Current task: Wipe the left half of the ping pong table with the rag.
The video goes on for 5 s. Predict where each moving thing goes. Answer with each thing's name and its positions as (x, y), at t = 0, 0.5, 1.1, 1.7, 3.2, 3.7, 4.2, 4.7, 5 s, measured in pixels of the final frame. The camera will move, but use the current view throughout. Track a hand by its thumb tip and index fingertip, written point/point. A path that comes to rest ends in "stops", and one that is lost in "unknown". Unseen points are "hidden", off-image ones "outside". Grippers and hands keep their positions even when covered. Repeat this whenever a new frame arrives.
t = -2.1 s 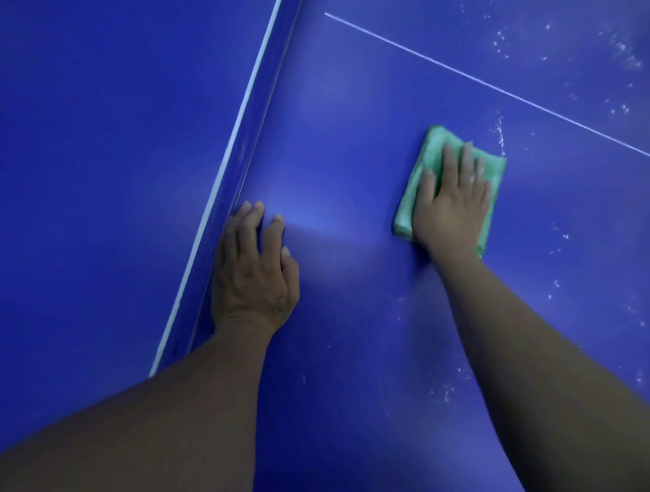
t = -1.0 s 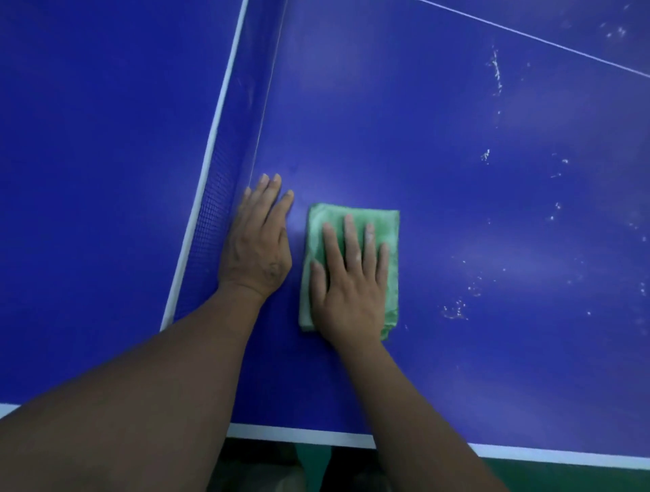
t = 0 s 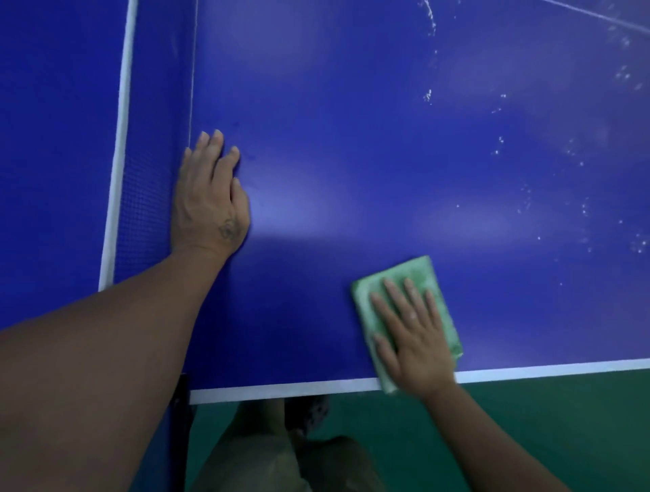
folded green rag: (406, 322) (416, 309) (482, 207) (449, 230) (324, 233) (352, 83) (420, 184) (367, 44) (425, 2)
left hand: (228, 175)/(224, 146) (258, 178)/(236, 140) (290, 171)/(253, 138) (305, 121)/(261, 93) (256, 313)/(210, 305) (259, 313)/(212, 303) (302, 125)/(267, 90) (304, 93)/(271, 62) (305, 91)/(274, 60)
right hand: (376, 328)/(375, 290) (385, 306)/(397, 266) (457, 220)/(451, 184) (420, 248)/(413, 208) (293, 253)/(275, 218) (316, 84)/(314, 45) (391, 201)/(378, 167) (334, 34)/outside outside

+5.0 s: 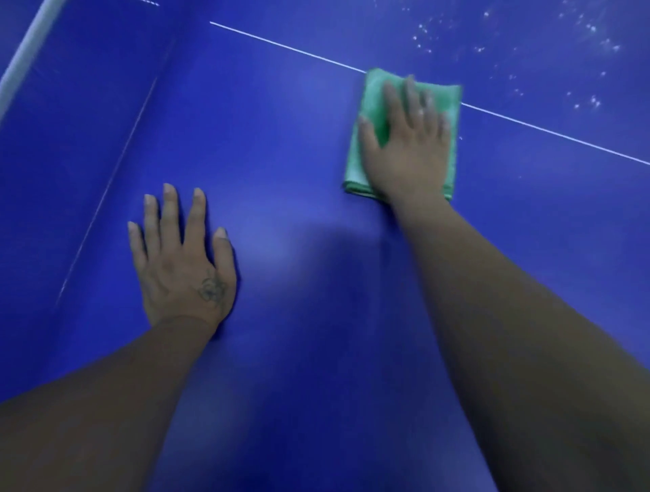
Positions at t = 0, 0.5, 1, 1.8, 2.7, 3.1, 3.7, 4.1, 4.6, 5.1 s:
folded green rag: (405, 138) (444, 167) (474, 178) (459, 258) (492, 280) (400, 378) (490, 193) (354, 402) (498, 300) outside
left hand: (214, 228)/(185, 190) (213, 229)/(183, 190) (213, 229)/(183, 188) (214, 235)/(183, 194) (260, 351)/(235, 304) (256, 350)/(233, 303) (255, 349)/(233, 303) (245, 348)/(231, 304) (246, 353)/(231, 307) (247, 357)/(231, 308)
right hand: (367, 121)/(396, 86) (422, 130)/(467, 115) (440, 163)/(468, 131) (421, 247)/(445, 207) (451, 263)/(481, 227) (349, 362)/(380, 318) (452, 174)/(483, 146) (304, 407)/(324, 355) (457, 274)/(499, 243) outside

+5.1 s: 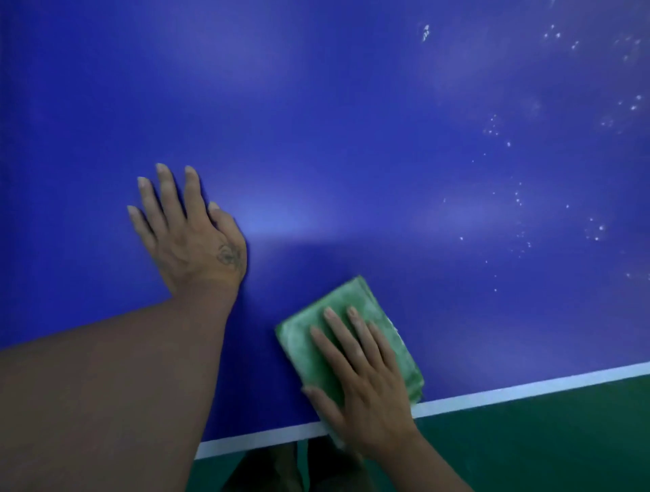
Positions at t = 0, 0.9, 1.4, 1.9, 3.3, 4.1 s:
folded green rag: (349, 360) (404, 341) (473, 229) (488, 334) (475, 197) (450, 195)
left hand: (207, 206)/(175, 169) (217, 202)/(177, 169) (249, 220)/(201, 191) (340, 201)/(296, 173) stops
right hand: (309, 377)/(317, 325) (371, 338)/(379, 295) (443, 231)/(441, 194) (456, 343)/(453, 302) (446, 203)/(440, 168) (422, 204)/(421, 169)

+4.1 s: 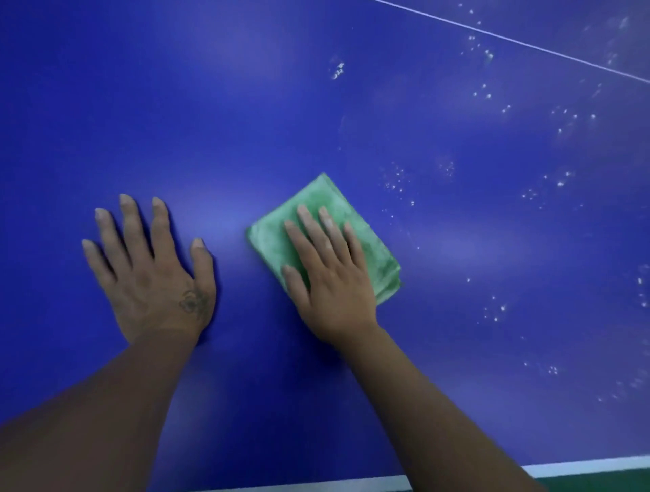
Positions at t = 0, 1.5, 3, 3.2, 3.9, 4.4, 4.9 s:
folded green rag: (325, 254) (405, 60) (334, 192) (392, 142) (369, 251) (390, 196) (428, 409)
left hand: (192, 241)/(142, 202) (205, 124)/(183, 84) (201, 127)/(179, 86) (201, 127)/(178, 87) (201, 133)/(179, 91) (228, 215)/(202, 175) (277, 294)/(250, 257)
right hand: (291, 259)/(297, 220) (374, 36)/(411, 18) (299, 196)/(318, 148) (360, 135)/(390, 101) (337, 257)/(352, 209) (355, 199)/(372, 149) (398, 427)/(396, 375)

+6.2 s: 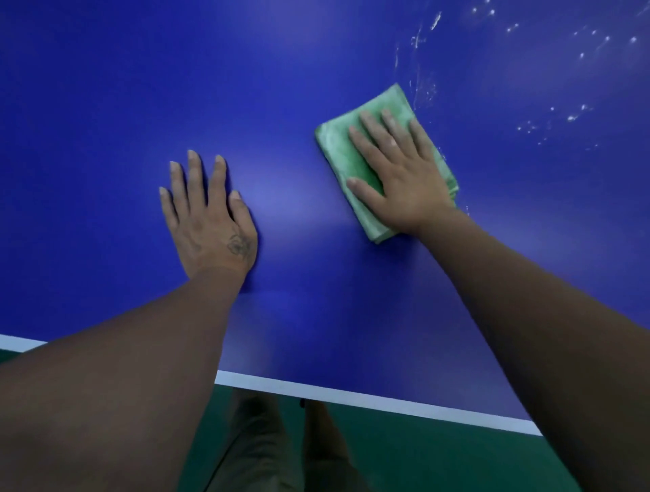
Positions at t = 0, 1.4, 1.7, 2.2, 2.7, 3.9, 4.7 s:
folded green rag: (387, 162) (408, 245) (441, 361) (455, 225) (457, 282) (352, 127) (383, 96)
left hand: (229, 192)/(209, 157) (287, 197)/(242, 172) (286, 198)/(239, 172) (289, 197)/(242, 170) (286, 197)/(239, 172) (267, 119)/(255, 84) (268, 117)/(255, 81)
right hand: (353, 174)/(359, 125) (372, 249)/(391, 208) (402, 365)/(414, 322) (419, 230)/(449, 187) (417, 288)/(441, 243) (324, 122)/(334, 75) (351, 87)/(362, 47)

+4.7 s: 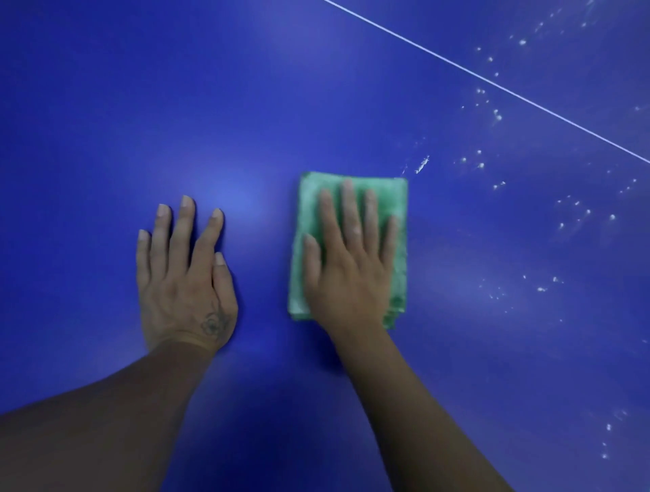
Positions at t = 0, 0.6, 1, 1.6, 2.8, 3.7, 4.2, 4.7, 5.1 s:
folded green rag: (349, 249) (461, 233) (360, 154) (468, 174) (380, 333) (335, 396) (469, 204) (409, 425) (447, 235)
left hand: (213, 252)/(205, 207) (216, 253)/(202, 208) (218, 252)/(205, 208) (218, 251)/(203, 208) (217, 256)/(200, 207) (217, 257)/(200, 211) (244, 300)/(208, 252) (277, 354)/(248, 316) (276, 353)/(249, 315)
right hand: (316, 231)/(336, 189) (438, 214)/(474, 181) (324, 141)/(353, 95) (447, 148)/(489, 122) (346, 319)/(375, 276) (297, 384)/(321, 338) (445, 186)/(482, 155) (367, 420)/(381, 376) (419, 225)/(446, 183)

